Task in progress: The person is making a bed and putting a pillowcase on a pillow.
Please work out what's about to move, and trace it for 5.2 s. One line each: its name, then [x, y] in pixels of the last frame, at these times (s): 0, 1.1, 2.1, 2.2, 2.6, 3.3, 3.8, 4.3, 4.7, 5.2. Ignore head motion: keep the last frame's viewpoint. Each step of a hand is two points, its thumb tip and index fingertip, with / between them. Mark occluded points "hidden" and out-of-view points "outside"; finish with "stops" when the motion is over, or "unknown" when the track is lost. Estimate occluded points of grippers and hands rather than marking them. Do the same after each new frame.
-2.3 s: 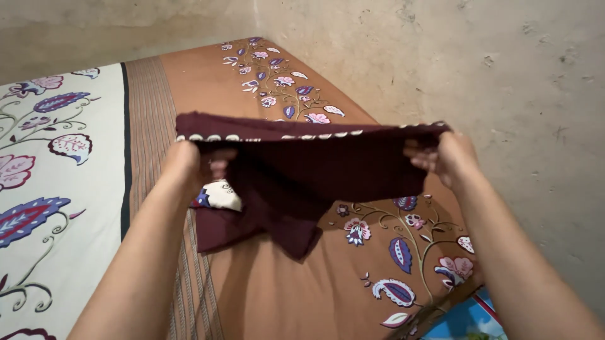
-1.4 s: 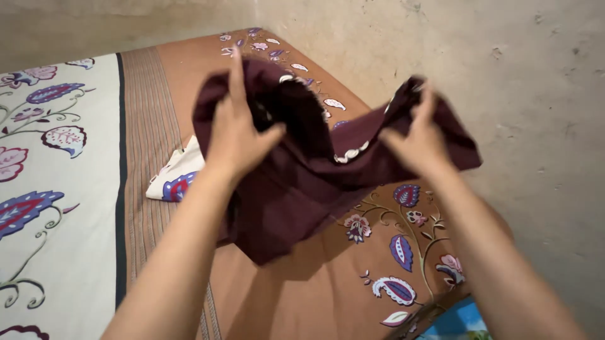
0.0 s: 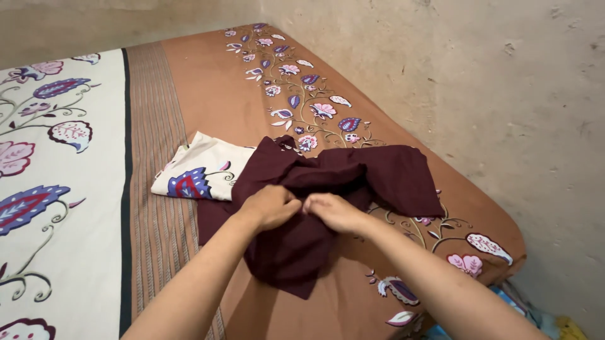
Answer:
maroon pillowcase with white trim: [321, 198] [320, 197] [339, 207] [340, 206] [328, 197] [325, 207] [338, 208] [341, 219] [336, 222] [332, 223]
bundle of cream floral and maroon linens: [213, 184] [213, 184] [213, 184] [213, 184] [213, 184] [213, 184] [213, 184] [216, 183] [118, 218] [110, 226]
left hand: [297, 205]/[293, 207] [243, 192]/[238, 190] [297, 154]/[292, 148] [297, 145]/[297, 142] [302, 132]/[296, 117] [256, 149]/[248, 152] [284, 177]/[266, 158] [242, 203]/[260, 187] [110, 223]/[102, 224] [293, 206]/[272, 140]
right hand: [309, 203]/[307, 209] [354, 200]/[381, 174] [316, 166]/[327, 148] [312, 164]/[310, 149] [317, 177]/[314, 155] [270, 209]/[277, 163] [347, 146]/[339, 142] [341, 185]/[334, 171] [330, 175]/[326, 167] [288, 172]/[279, 144]

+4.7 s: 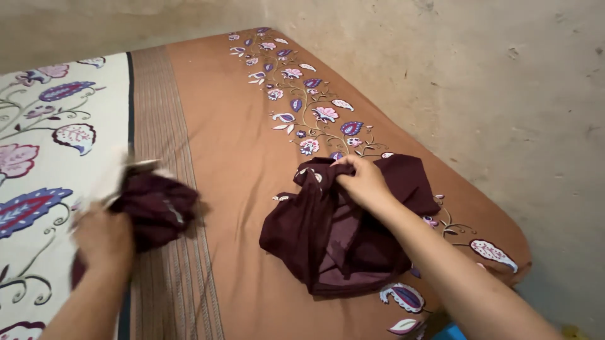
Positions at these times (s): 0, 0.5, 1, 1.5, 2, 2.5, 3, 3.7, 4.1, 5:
maroon pillowcase with white trim: [342, 225] [338, 226] [304, 195] [309, 216] [328, 205] [344, 214] [352, 191] [347, 203] stops
left hand: [119, 218]/[112, 218] [301, 207]/[282, 140] [208, 157]/[224, 146] [275, 165]/[272, 183] [323, 155]/[327, 152] [336, 154]/[332, 151] [394, 167]/[390, 157] [604, 271]/[580, 200] outside outside
right hand: [339, 177]/[335, 169] [298, 173]/[289, 144] [380, 174]/[364, 158] [308, 174]/[306, 167] [316, 161]/[307, 153] [348, 164]/[350, 154] [420, 178]/[426, 170] outside outside outside

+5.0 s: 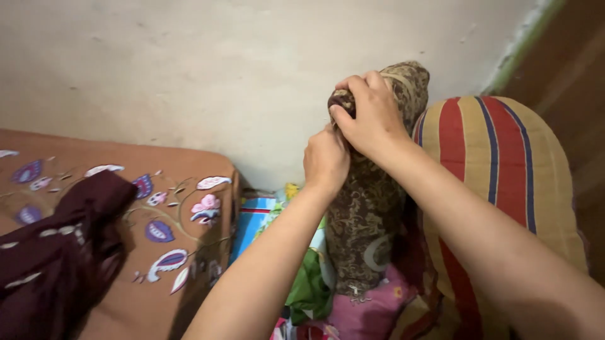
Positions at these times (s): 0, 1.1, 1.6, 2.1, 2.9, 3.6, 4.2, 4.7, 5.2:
maroon pillowcase with white trim: [59, 260] [59, 260] [59, 260] [66, 285] [52, 281] outside outside [37, 239] outside
brown and gold patterned pillow: [371, 184] [254, 197] [212, 214] [190, 215] [175, 216] [112, 256] [156, 259] [112, 304] [124, 297]
left hand: [339, 127]/[339, 131] [147, 128]/[178, 135] [67, 199]/[106, 199] [132, 268]/[80, 239] [13, 299]/outside outside outside outside outside
right hand: [335, 108]/[341, 89] [166, 137]/[188, 72] [98, 214]/[106, 160] [115, 242]/[86, 185] [85, 182]/[46, 175] outside [69, 193]/[113, 178] outside/[8, 305] [6, 220]/[12, 201]

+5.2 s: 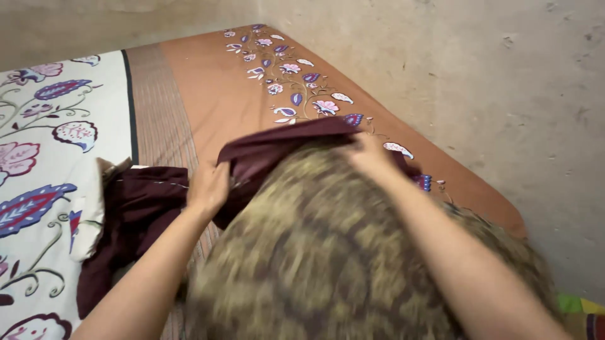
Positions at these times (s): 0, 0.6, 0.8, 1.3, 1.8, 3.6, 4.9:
maroon pillowcase with white trim: [279, 149] [309, 154] [314, 157] [320, 156] [312, 154] [343, 129] [290, 119]
brown and gold patterned pillow: [350, 260] [390, 252] [396, 258] [403, 256] [393, 245] [398, 226] [333, 239]
left hand: [225, 159]/[225, 170] [238, 180]/[252, 185] [247, 182]/[253, 194] [320, 187]/[326, 176] [305, 194]/[288, 167] [286, 171]/[275, 153] [322, 116]/[326, 106]
right hand: [335, 151]/[341, 139] [258, 267]/[254, 200] [281, 224]/[270, 186] [352, 141]/[351, 142] [377, 152]/[376, 140] [419, 149]/[411, 149] [334, 174]/[343, 142]

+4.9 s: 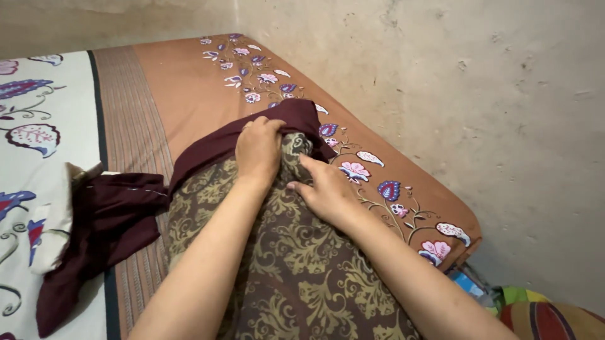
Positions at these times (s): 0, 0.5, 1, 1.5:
maroon pillowcase with white trim: [248, 134] [265, 154] [259, 159] [265, 160]
left hand: [278, 131]/[283, 123] [336, 189]/[331, 190] [168, 179]/[169, 176] [202, 195]/[197, 177]
right hand: [288, 188]/[298, 157] [320, 187]/[319, 183] [328, 196]/[331, 199] [212, 230]/[211, 203]

